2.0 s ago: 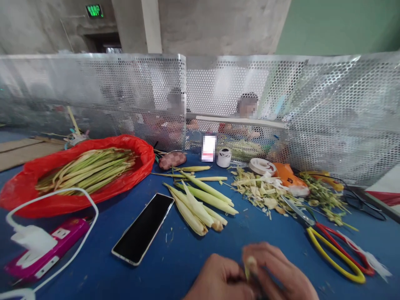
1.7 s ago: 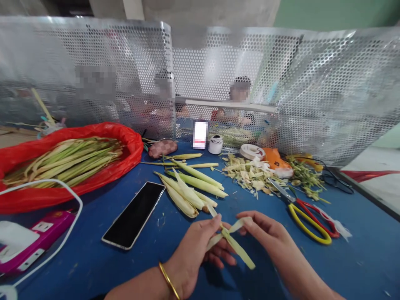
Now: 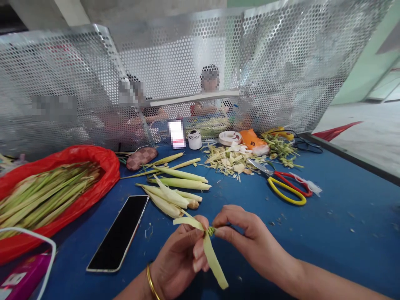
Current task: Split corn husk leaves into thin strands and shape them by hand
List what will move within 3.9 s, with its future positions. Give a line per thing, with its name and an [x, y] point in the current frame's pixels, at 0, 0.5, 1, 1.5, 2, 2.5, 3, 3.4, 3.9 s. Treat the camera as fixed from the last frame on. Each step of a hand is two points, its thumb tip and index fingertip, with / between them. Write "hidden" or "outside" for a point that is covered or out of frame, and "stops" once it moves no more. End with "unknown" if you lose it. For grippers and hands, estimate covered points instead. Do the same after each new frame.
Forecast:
knotted corn husk strips: [209, 231] [211, 233] [204, 230] [220, 236] [219, 237] [220, 237] [215, 227] [216, 228] [209, 224]
left hand: [206, 230]/[208, 232] [206, 231]/[210, 231] [199, 229]/[201, 228] [218, 252]/[234, 254] [218, 253]/[235, 253] [219, 254]/[237, 251] [212, 238]/[225, 238] [215, 243]/[229, 241] [212, 221]/[217, 223]
right hand: [214, 229]/[214, 237] [215, 233]/[214, 233] [227, 203]/[222, 206] [223, 202]/[221, 212] [222, 209]/[226, 219] [219, 216]/[224, 227] [219, 215]/[224, 225] [222, 213]/[224, 220] [224, 204]/[223, 208]

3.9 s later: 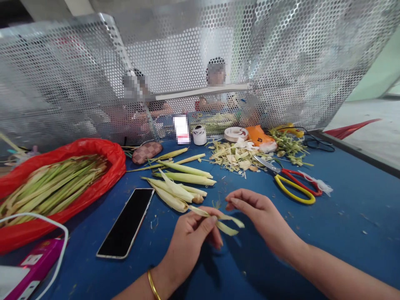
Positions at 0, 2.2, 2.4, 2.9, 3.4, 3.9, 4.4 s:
knotted corn husk strips: [214, 217] [198, 208] [211, 219] [212, 220] [219, 217] [218, 227] [219, 226]
left hand: [217, 215]/[222, 217] [207, 213]/[208, 206] [215, 219]/[217, 218] [215, 217]/[216, 220] [194, 199]/[225, 215] [224, 225]/[227, 234] [222, 222]/[229, 229]

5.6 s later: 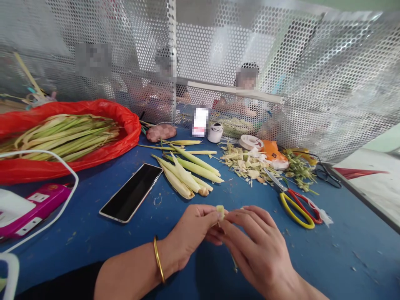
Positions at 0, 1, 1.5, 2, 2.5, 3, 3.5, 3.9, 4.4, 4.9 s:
knotted corn husk strips: [221, 214] [225, 219] [225, 218] [226, 220] [227, 218] [220, 210] [220, 212] [226, 218] [227, 217] [223, 208]
left hand: [230, 212]/[232, 225] [228, 221]/[235, 220] [225, 211]/[230, 223] [226, 211]/[231, 223] [230, 217]/[230, 218] [223, 208]/[223, 212] [226, 212]/[224, 217] [228, 219]/[232, 223] [227, 219]/[234, 226] [225, 209]/[222, 205]
right hand: [231, 232]/[219, 230] [232, 223]/[231, 231] [232, 219]/[235, 230] [233, 220]/[236, 232] [232, 220]/[237, 234] [236, 220]/[220, 217] [238, 227]/[221, 227] [231, 217]/[232, 227] [227, 217]/[233, 222] [226, 213]/[229, 216]

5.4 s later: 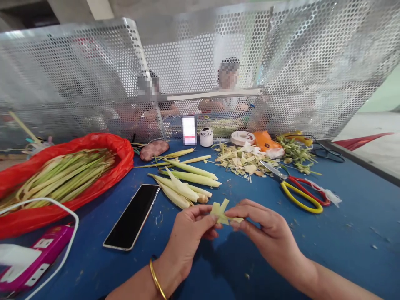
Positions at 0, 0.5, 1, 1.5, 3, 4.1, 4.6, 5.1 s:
knotted corn husk strips: [221, 214] [226, 223] [227, 224] [229, 227] [238, 250] [215, 209] stops
left hand: [221, 214]/[217, 211] [227, 223]/[219, 218] [226, 224]/[219, 219] [228, 227]/[223, 222] [239, 253]/[243, 260] [217, 211]/[216, 207] [218, 214]/[219, 207] [216, 212]/[212, 202]
right hand: [233, 218]/[226, 220] [229, 208]/[233, 218] [227, 221]/[232, 226] [231, 225]/[236, 228] [231, 225]/[236, 232] [213, 225]/[213, 228] [216, 220]/[216, 229] [218, 233]/[222, 242]

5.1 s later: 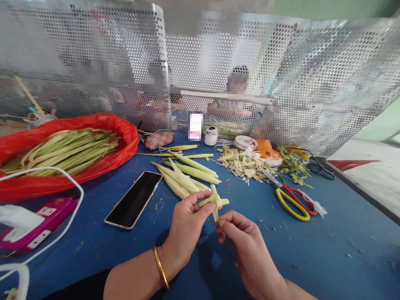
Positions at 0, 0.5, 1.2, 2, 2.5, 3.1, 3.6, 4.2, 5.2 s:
knotted corn husk strips: [216, 202] [221, 205] [219, 208] [217, 205] [228, 227] [220, 205] [215, 205] [214, 205] [223, 230]
left hand: [217, 204]/[213, 196] [221, 208]/[219, 200] [224, 210]/[220, 199] [221, 202]/[218, 200] [233, 215]/[232, 233] [225, 206]/[227, 211] [225, 212]/[222, 211] [219, 209]/[216, 205] [235, 230]/[231, 238]
right hand: [217, 222]/[220, 231] [213, 217]/[212, 231] [225, 206]/[226, 213] [226, 205]/[229, 217] [225, 206]/[229, 216] [236, 194]/[231, 200] [214, 219]/[212, 231] [217, 219]/[222, 238] [225, 211]/[226, 220]

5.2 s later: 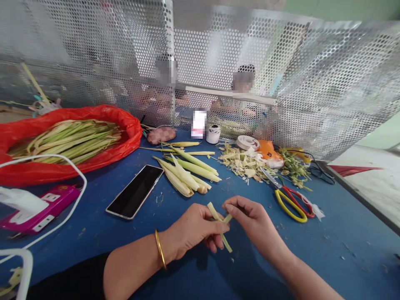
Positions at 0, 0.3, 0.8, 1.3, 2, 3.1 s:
knotted corn husk strips: [221, 225] [227, 241] [229, 240] [219, 199] [217, 202] [220, 207]
left hand: [232, 225]/[229, 233] [234, 230]/[230, 250] [236, 232]/[232, 249] [224, 202]/[225, 195] [221, 205]/[229, 206] [225, 207]/[224, 208]
right hand: [224, 207]/[224, 215] [218, 215]/[220, 222] [225, 208]/[225, 214] [215, 217]/[211, 227] [216, 225]/[217, 241] [227, 217]/[235, 239]

